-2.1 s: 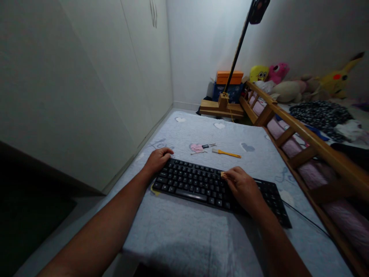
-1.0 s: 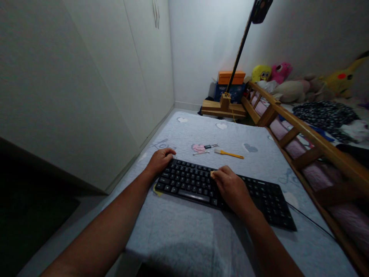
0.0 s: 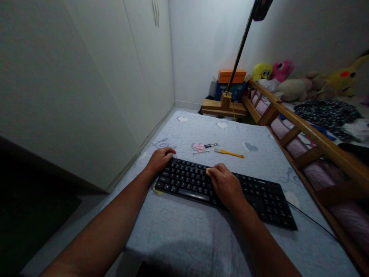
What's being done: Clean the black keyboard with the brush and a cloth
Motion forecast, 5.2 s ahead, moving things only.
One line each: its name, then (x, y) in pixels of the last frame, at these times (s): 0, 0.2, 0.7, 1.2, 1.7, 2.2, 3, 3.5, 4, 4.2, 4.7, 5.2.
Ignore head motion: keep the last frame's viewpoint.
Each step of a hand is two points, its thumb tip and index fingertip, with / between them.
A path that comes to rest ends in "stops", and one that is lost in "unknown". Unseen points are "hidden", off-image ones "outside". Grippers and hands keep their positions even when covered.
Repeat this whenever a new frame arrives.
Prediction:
small yellow-orange cloth: (208, 171) (211, 171) (218, 173) (212, 171) (217, 172) (219, 172) (215, 173) (220, 172) (216, 173) (212, 174) (219, 172) (218, 174)
right hand: (210, 173)/(207, 174) (211, 173)/(209, 174) (219, 174)/(217, 176) (213, 173)/(211, 175) (219, 174)/(216, 175) (221, 174)/(219, 175) (217, 175)/(214, 176) (222, 174)/(219, 174) (217, 175)/(214, 176) (215, 175)/(211, 176) (221, 173)/(219, 175) (220, 175)/(217, 177)

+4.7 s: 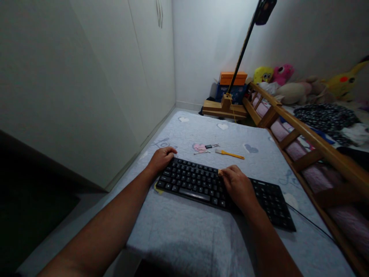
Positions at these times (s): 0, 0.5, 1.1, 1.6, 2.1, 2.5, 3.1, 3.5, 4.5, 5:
small yellow-orange cloth: (220, 172) (219, 175) (217, 176) (220, 176) (221, 176) (222, 172) (225, 170) (219, 175) (228, 176) (215, 177)
right hand: (222, 174)/(219, 176) (221, 176)/(217, 178) (218, 178)/(216, 180) (221, 177)/(219, 179) (223, 177)/(219, 180) (222, 174)/(219, 175) (224, 172)/(223, 172) (221, 176)/(218, 179) (229, 178)/(225, 179) (217, 179)/(212, 180)

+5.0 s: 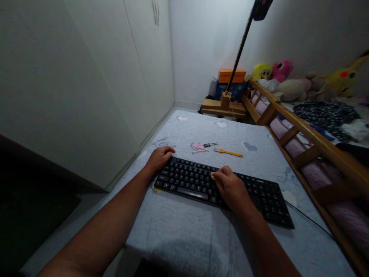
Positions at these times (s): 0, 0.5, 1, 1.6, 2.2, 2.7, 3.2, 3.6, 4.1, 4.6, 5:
small yellow-orange cloth: (213, 175) (224, 172) (228, 172) (217, 176) (229, 173) (237, 173) (224, 176) (233, 174) (227, 172) (232, 171) (220, 170)
right hand: (215, 177)/(210, 178) (225, 175)/(221, 176) (230, 174)/(226, 174) (220, 179)/(215, 179) (231, 175)/(227, 176) (238, 174)/(234, 176) (226, 177)/(222, 179) (235, 175)/(231, 176) (230, 173)/(226, 175) (234, 173)/(230, 174) (222, 171)/(218, 172)

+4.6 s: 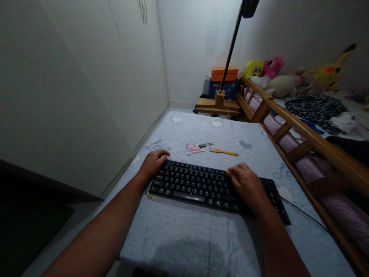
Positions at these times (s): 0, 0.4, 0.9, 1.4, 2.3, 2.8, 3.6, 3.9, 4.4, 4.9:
small yellow-orange cloth: (228, 172) (216, 171) (229, 172) (238, 172) (246, 173) (241, 175) (235, 172) (215, 174) (215, 176) (219, 175)
right hand: (229, 173)/(226, 174) (217, 172)/(214, 173) (230, 173)/(227, 173) (241, 172)/(236, 172) (247, 174)/(244, 175) (243, 176)/(239, 177) (237, 173)/(234, 175) (217, 177)/(213, 177) (218, 179)/(214, 179) (221, 177)/(218, 178)

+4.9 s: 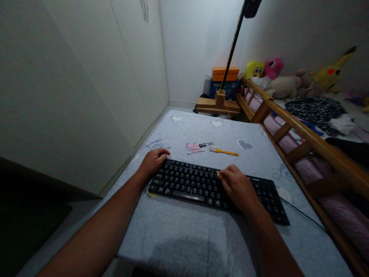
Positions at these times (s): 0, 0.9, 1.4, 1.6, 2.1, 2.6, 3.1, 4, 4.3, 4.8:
small yellow-orange cloth: (219, 175) (213, 176) (214, 175) (209, 174) (212, 176) (215, 176) (218, 176) (220, 177) (223, 177) (232, 178)
right hand: (221, 177)/(217, 178) (215, 177)/(211, 178) (217, 177)/(213, 178) (211, 177)/(208, 177) (214, 177)/(210, 178) (217, 178)/(214, 180) (221, 178)/(217, 179) (222, 179)/(219, 180) (226, 179)/(222, 180) (234, 179)/(230, 180)

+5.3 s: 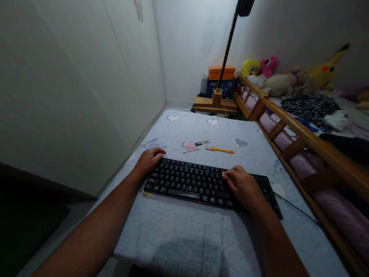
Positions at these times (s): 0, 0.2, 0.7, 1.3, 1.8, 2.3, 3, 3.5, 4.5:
small yellow-orange cloth: (224, 175) (230, 175) (228, 176) (229, 175) (227, 181) (227, 180) (224, 184) (227, 194) (226, 186)
right hand: (226, 176)/(222, 178) (232, 177)/(228, 178) (229, 177)/(225, 178) (230, 177)/(227, 179) (229, 183)/(226, 188) (229, 182)/(226, 186) (225, 185)/(223, 190) (226, 194)/(230, 204) (227, 187)/(225, 193)

